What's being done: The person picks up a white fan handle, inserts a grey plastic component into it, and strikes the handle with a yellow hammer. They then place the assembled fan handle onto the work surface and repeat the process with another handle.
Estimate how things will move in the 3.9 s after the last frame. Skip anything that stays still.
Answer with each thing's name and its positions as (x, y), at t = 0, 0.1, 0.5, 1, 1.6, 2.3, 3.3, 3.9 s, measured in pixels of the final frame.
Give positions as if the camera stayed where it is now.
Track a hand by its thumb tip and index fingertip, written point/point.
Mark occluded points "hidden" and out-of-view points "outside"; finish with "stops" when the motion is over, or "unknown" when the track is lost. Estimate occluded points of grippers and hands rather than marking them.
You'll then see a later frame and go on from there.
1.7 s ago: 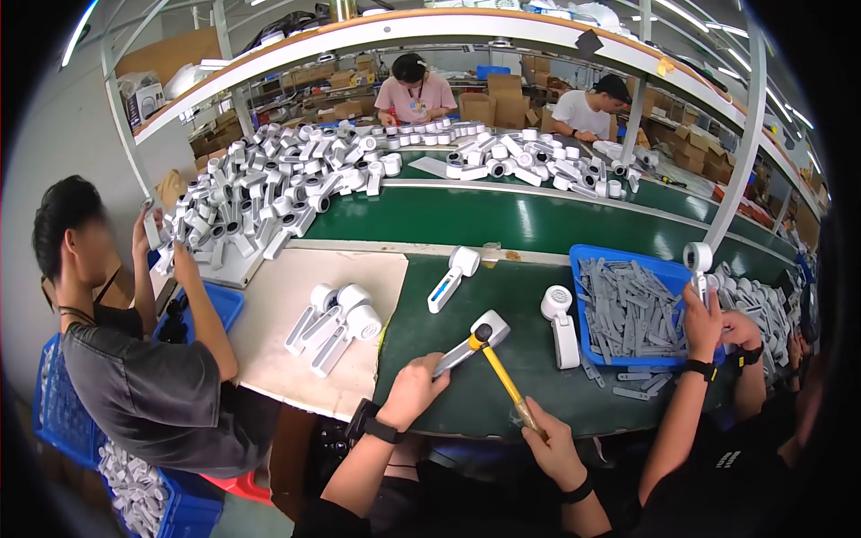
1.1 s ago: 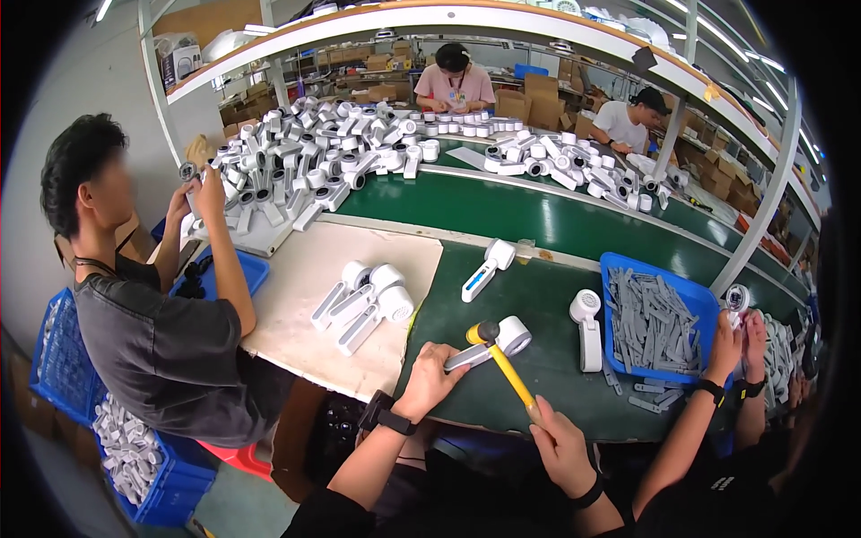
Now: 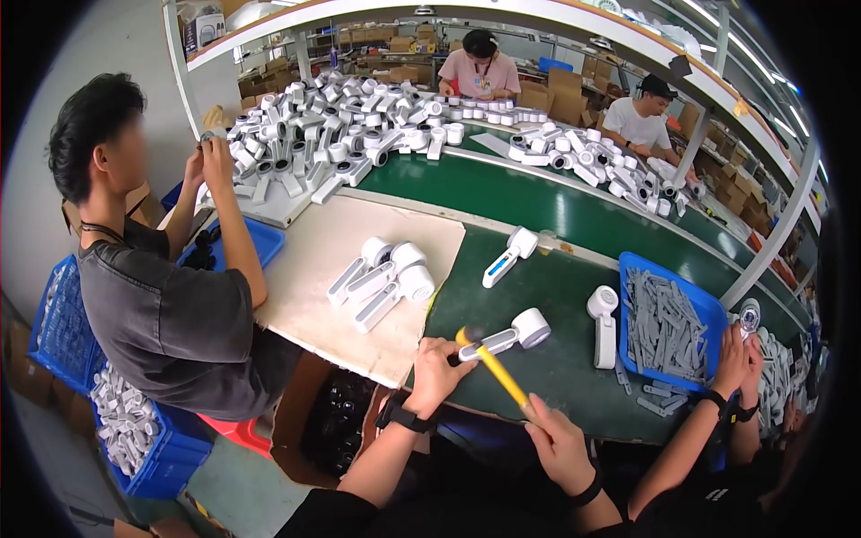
yellow hammer: (500, 374) (498, 374) (506, 368) (526, 359) (528, 366) (503, 383) (532, 371) (497, 367)
white handheld fan: (503, 339) (502, 338) (503, 339) (505, 339) (505, 339) (509, 340) (477, 337) (479, 335)
left hand: (472, 365)/(462, 350) (471, 363)/(461, 349) (472, 363)/(464, 350) (487, 362)/(476, 352) (486, 364)/(477, 353) (483, 364)/(469, 353) (453, 350)/(452, 349) (458, 362)/(444, 352)
right hand: (529, 430)/(530, 398) (533, 427)/(537, 394) (537, 426)/(541, 391) (555, 414)/(558, 380) (556, 421)/(560, 389) (539, 431)/(538, 402) (550, 428)/(557, 398) (526, 423)/(527, 392)

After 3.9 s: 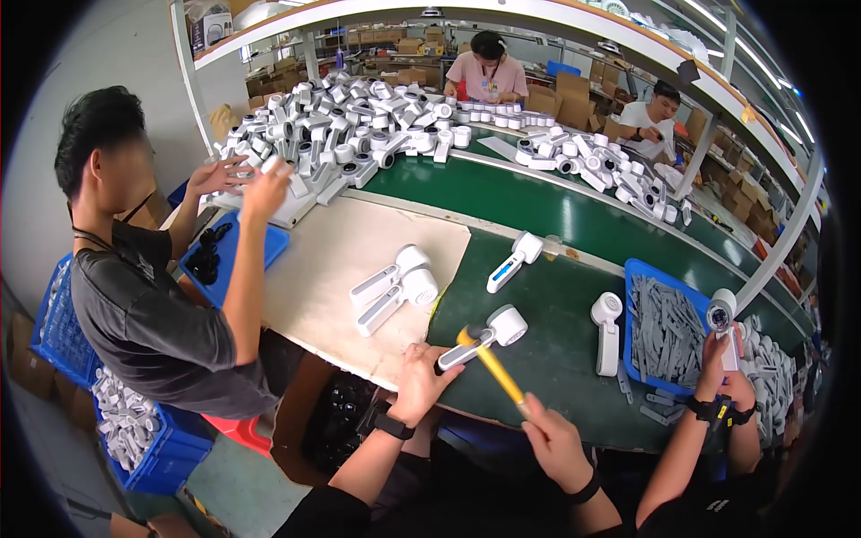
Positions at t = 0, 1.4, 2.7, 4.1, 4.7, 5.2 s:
yellow hammer: (499, 373) (609, 382) (601, 390) (551, 382) (529, 391) (530, 387)
white handheld fan: (482, 340) (428, 289) (419, 285) stops
white handheld fan: (608, 331) (608, 331) (552, 357) (541, 356) stops
left hand: (460, 366)/(446, 356) (433, 303)/(436, 274) (509, 372)/(511, 354) (507, 374)/(500, 358) (501, 374)/(493, 359) (491, 375)/(480, 362)
right hand: (526, 429)/(528, 398) (598, 431)/(615, 407) (595, 445)/(608, 418) (571, 437)/(576, 408) (559, 444)/(562, 411) (554, 440)/(560, 405)

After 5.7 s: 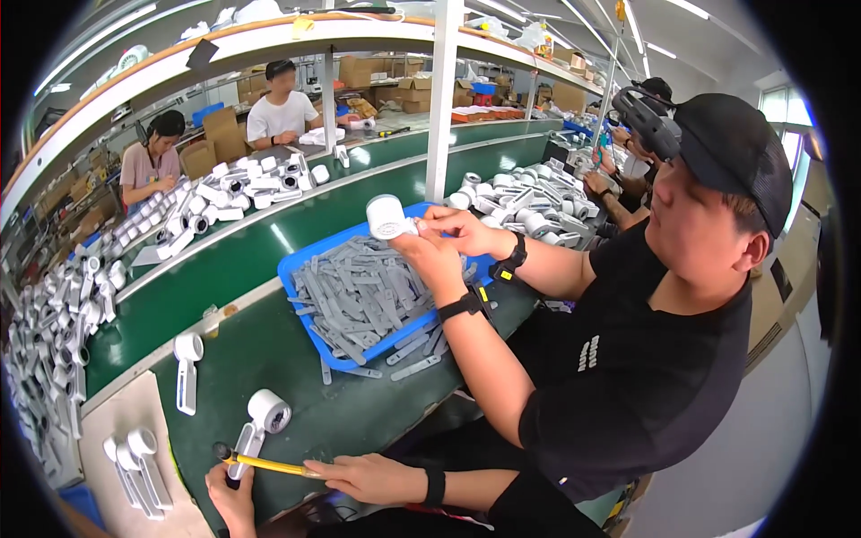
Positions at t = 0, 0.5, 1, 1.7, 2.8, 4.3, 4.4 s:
yellow hammer: (269, 465) (316, 422) (266, 463) (253, 492) (313, 412) (286, 442) (288, 437)
white handheld fan: (257, 430) (237, 441) (225, 448) (232, 448) (135, 455) stops
white handheld fan: (404, 225) (404, 225) (404, 225) (404, 225) (404, 225) (240, 435) (240, 433)
left hand: (245, 472)/(230, 466) (221, 473)/(246, 478) (245, 472)/(231, 467) (248, 482)/(230, 478) (147, 468)/(127, 448) (261, 452)/(248, 447) (262, 451)/(249, 446)
right hand: (332, 485)/(304, 459) (375, 461)/(356, 432) (333, 482)/(303, 460) (324, 507)/(290, 488) (361, 451)/(347, 419) (355, 470)/(328, 444) (355, 470)/(328, 444)

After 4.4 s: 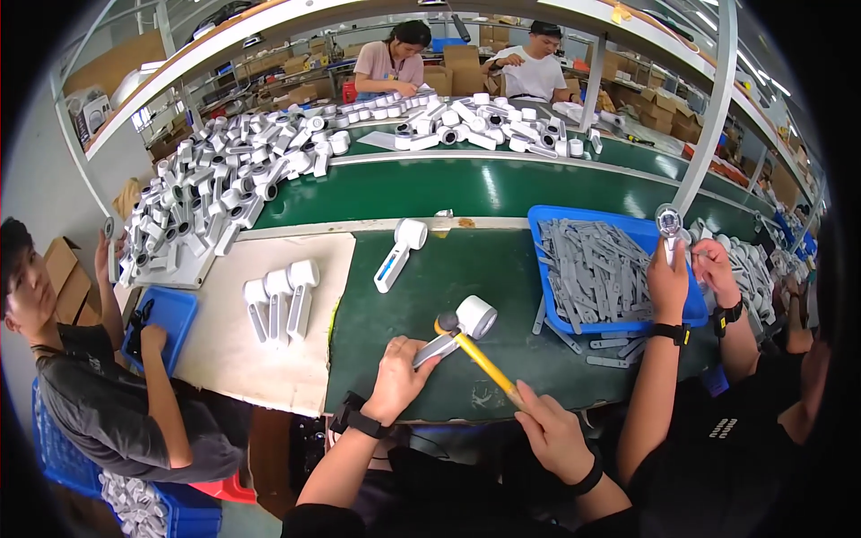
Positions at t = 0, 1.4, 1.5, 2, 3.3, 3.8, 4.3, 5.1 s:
yellow hammer: (484, 362) (456, 376) (446, 388) (475, 364) (422, 368) (425, 371) (457, 355) (527, 316)
white handheld fan: (456, 335) (447, 339) (445, 339) (447, 339) (394, 353) (398, 353) (400, 341) (317, 284)
white handheld fan with blue battery: (401, 253) (401, 253) (401, 253) (401, 253) (401, 253) (401, 253) (401, 253) (441, 246)
left hand: (436, 359)/(427, 348) (428, 369)/(416, 356) (427, 369)/(415, 357) (428, 367)/(417, 352) (388, 374)/(375, 363) (389, 376)/(375, 364) (382, 362)/(373, 331) (430, 282)/(426, 253)
right hand: (519, 421)/(518, 387) (500, 429)/(493, 397) (500, 430)/(490, 400) (512, 411)/(511, 378) (471, 422)/(461, 389) (470, 423)/(463, 390) (491, 405)/(490, 374) (530, 377)/(532, 348)

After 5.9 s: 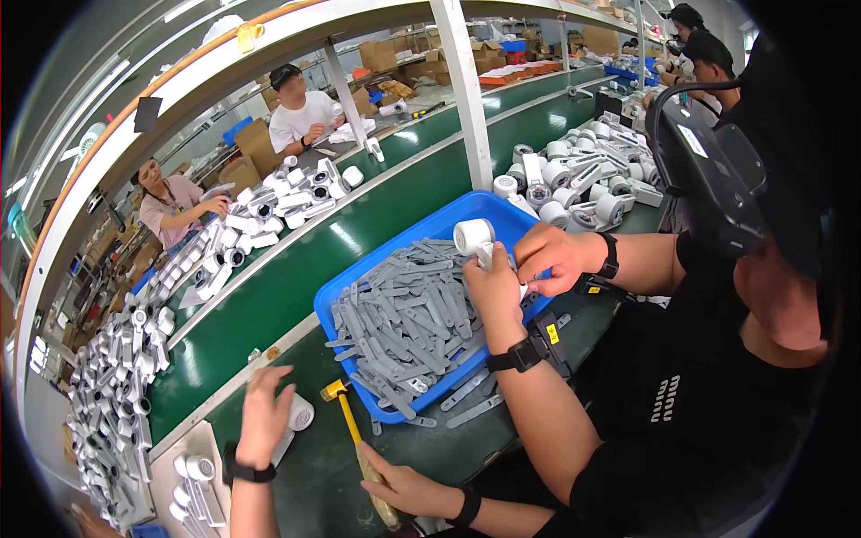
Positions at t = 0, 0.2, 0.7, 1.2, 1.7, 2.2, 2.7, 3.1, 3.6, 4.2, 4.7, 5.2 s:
yellow hammer: (358, 441) (359, 444) (357, 447) (376, 495) (363, 437) (361, 436) (364, 435) (336, 436) (342, 437) (339, 479) (360, 483) (330, 485)
white handheld fan with blue battery: (288, 429) (288, 429) (288, 429) (288, 429) (288, 429) (286, 430) (288, 428) (291, 426) (289, 425) (298, 456) (300, 469) (303, 466)
grey plastic strip: hidden hidden hidden hidden (265, 381) (276, 438) (283, 435) (286, 433) (286, 432) (294, 469) (297, 477) (298, 477)
left hand: (290, 392)/(286, 370) (357, 351)/(343, 343) (353, 348)/(343, 346) (391, 308)/(375, 311) (264, 397)/(268, 399) (267, 443)/(264, 444) (275, 441)/(273, 434) (278, 440)/(275, 430) (283, 443)/(276, 430) (288, 475)/(282, 461) (291, 484)/(284, 469) (289, 482)/(284, 470)
right hand: (366, 484)/(366, 438) (361, 488)/(359, 445) (361, 492)/(355, 453) (362, 495)/(366, 479) (378, 483)/(376, 440) (386, 476)/(377, 440) (389, 473)/(380, 436) (381, 481)/(362, 443) (383, 489)/(369, 452) (393, 526)/(372, 492) (414, 535)/(393, 501) (394, 523)/(365, 492)

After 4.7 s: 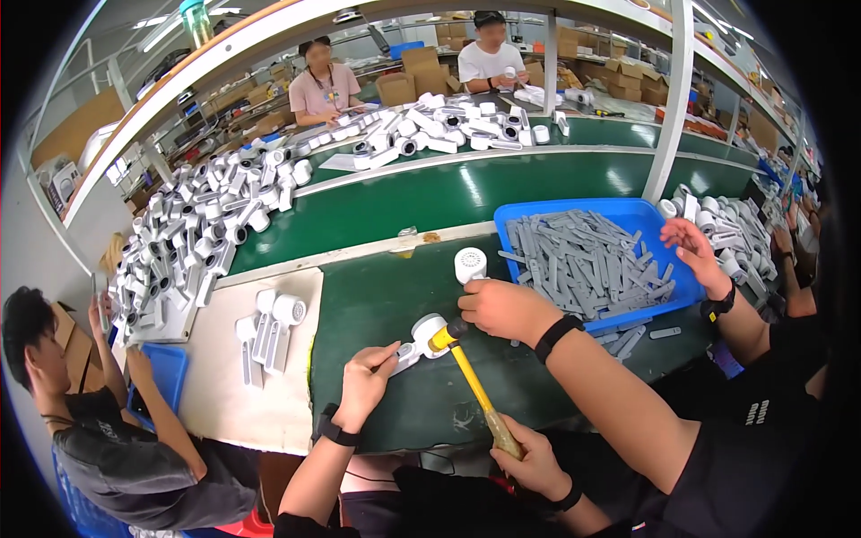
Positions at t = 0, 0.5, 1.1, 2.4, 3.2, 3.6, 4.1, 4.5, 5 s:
yellow hammer: (474, 385) (449, 374) (448, 370) (417, 390) (401, 399) (427, 383) (484, 370) (532, 371) (572, 381)
white handheld fan with blue battery: (414, 350) (417, 349) (416, 350) (408, 350) (415, 349) (410, 345) (373, 338) stops
grey plastic strip: (404, 356) (405, 357) (403, 358) (396, 356) (401, 357) (388, 357) (356, 351) stops
left hand: (393, 360)/(396, 344) (393, 358)/(395, 344) (400, 358)/(400, 346) (389, 378)/(376, 364) (390, 381)/(380, 367) (386, 377)/(375, 360) (327, 348)/(355, 365) (500, 370)/(506, 356) (541, 326)/(522, 314)
right hand: (492, 455)/(495, 413) (486, 435)/(481, 393) (490, 427)/(483, 389) (467, 440)/(454, 403) (456, 442)/(442, 405) (474, 432)/(465, 395) (509, 431)/(511, 393) (536, 440)/(549, 403) (564, 451)/(582, 415)

